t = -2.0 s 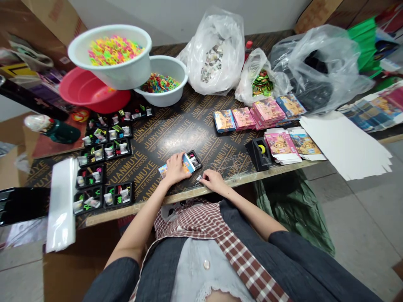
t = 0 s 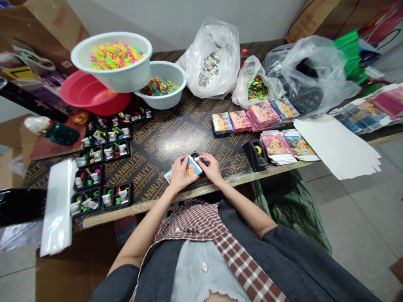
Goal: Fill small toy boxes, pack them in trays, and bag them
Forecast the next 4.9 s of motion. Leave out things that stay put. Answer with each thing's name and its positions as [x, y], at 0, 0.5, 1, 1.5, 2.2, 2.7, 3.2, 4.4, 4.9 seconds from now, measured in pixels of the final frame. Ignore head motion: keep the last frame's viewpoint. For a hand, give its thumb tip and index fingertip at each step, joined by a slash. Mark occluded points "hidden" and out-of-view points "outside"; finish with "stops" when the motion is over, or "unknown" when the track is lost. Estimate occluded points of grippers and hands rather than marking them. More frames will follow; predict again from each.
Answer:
blue printed toy box: [185, 170] [186, 170] [200, 172] [200, 177] [199, 177] [210, 172] [212, 164] hidden [216, 160]
left hand: [197, 175]/[189, 155] [196, 174]/[189, 155] [191, 164]/[195, 165] [190, 169]/[188, 166] [195, 170]/[193, 171] [203, 169]/[210, 164] [207, 165]/[221, 159] unknown
right hand: [197, 161]/[195, 158] [198, 164]/[193, 161] [202, 155]/[199, 152] [206, 165]/[204, 159] [201, 165]/[204, 166] [219, 170]/[221, 160] [263, 160]/[264, 162] [282, 164]/[282, 171] [220, 154]/[213, 156]

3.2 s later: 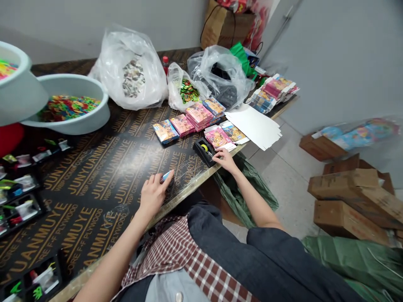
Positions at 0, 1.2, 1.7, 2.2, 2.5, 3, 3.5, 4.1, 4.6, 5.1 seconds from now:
blue printed toy box: [165, 180] hidden [168, 175] [170, 174] [176, 178] [167, 127] [163, 129] [167, 128] stops
blue printed toy box: [234, 133] [234, 133] [234, 133] [234, 133] [234, 133] [234, 133] [234, 133] [232, 131] [232, 134] [232, 117]
right hand: [211, 158]/[212, 159] [224, 157]/[226, 162] [163, 172]/[160, 175] [166, 172]/[165, 177] [174, 169]/[171, 181] [165, 126]/[167, 121] [155, 142]/[158, 124] [227, 133]/[232, 130] [227, 139]/[235, 132] [235, 128]/[234, 127]

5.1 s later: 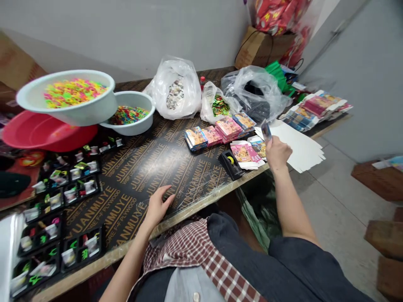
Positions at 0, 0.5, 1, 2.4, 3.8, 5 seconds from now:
blue printed toy box: [265, 132] [170, 192] [170, 193] [174, 193] [188, 187] [191, 193]
left hand: [174, 192]/[173, 185] [168, 190]/[177, 183] [170, 193]/[173, 185] [167, 191]/[166, 190] [182, 186]/[188, 181] [182, 193]/[189, 190]
right hand: [267, 143]/[266, 142] [171, 182]/[169, 178] [175, 186]/[171, 179] [177, 185]/[177, 186] [241, 174]/[243, 178] [199, 166]/[195, 174]

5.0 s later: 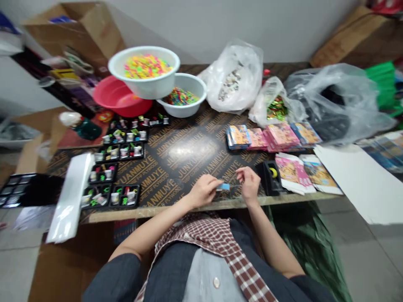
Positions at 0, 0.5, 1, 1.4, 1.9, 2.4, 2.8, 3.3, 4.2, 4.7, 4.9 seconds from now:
blue printed toy box: [221, 189] [184, 170] [181, 177] [168, 179] [201, 176] [198, 176] [200, 177] [212, 185] [208, 189] [206, 188] [209, 188]
black tray of small toys: [159, 121] [155, 120] [164, 130] [200, 161] [217, 173] [217, 171] [217, 170] [213, 174] hidden hidden hidden
left hand: [213, 186]/[220, 185] [191, 180]/[191, 169] [189, 186]/[190, 167] [174, 184]/[180, 165] [204, 187]/[204, 163] [206, 185]/[209, 163] [207, 186]/[209, 164] [209, 184]/[213, 171] [200, 179]/[200, 178] stops
right hand: [239, 166]/[231, 172] [161, 133]/[157, 117] [165, 135]/[156, 119] [201, 170]/[194, 149] [218, 184]/[213, 160] [222, 174]/[223, 157] [218, 172]/[218, 167] unknown

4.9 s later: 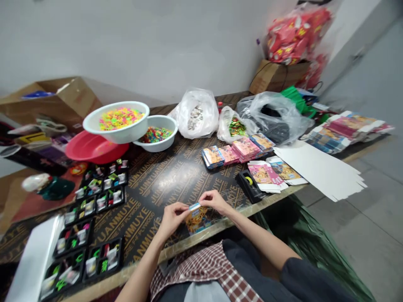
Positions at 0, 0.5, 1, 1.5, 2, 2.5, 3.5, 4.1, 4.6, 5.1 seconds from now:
blue printed toy box: [196, 217] [199, 207] [202, 204] [206, 206] [206, 205] [209, 205] [199, 172] [213, 152] stops
blue printed toy box: [286, 170] [286, 170] [286, 170] [286, 170] [286, 170] [286, 170] [286, 170] [281, 168] [292, 158] [194, 209]
left hand: [187, 210]/[187, 212] [199, 201]/[201, 196] [200, 199]/[208, 194] [200, 203]/[209, 196] [200, 204]/[205, 196] [205, 204]/[208, 202] [188, 199]/[178, 190] [192, 214]/[189, 201] [195, 211]/[190, 200] [191, 199]/[203, 198]
right hand: [195, 203]/[197, 203] [243, 192]/[243, 187] [261, 192]/[262, 194] [263, 199]/[264, 202] [226, 202]/[217, 203] [214, 198]/[206, 207] [199, 183]/[201, 167] [268, 158]/[277, 155] [295, 164]/[296, 169] [199, 199]/[193, 196]

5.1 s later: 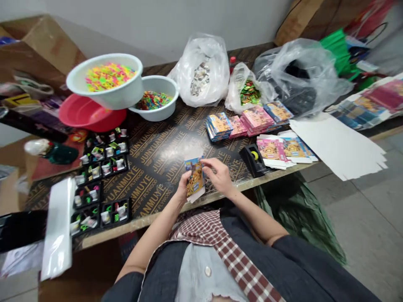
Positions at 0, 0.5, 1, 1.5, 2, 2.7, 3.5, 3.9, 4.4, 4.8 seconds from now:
blue printed toy box: [195, 179] [187, 177] [193, 175] [193, 176] [194, 178] [199, 176] [204, 176] stops
left hand: [191, 169]/[204, 169] [191, 181]/[194, 170] [179, 167]/[184, 168] [184, 172]/[185, 168] [187, 174]/[187, 172] [195, 175]/[201, 169] [202, 175]/[207, 171] [199, 178]/[205, 173] [198, 180]/[203, 176] [204, 177]/[206, 177]
right hand: [200, 169]/[194, 167] [197, 177]/[193, 162] [194, 176]/[196, 171] [200, 168]/[198, 166] [197, 170]/[197, 171] [262, 165]/[262, 162] [265, 173]/[266, 177] unknown

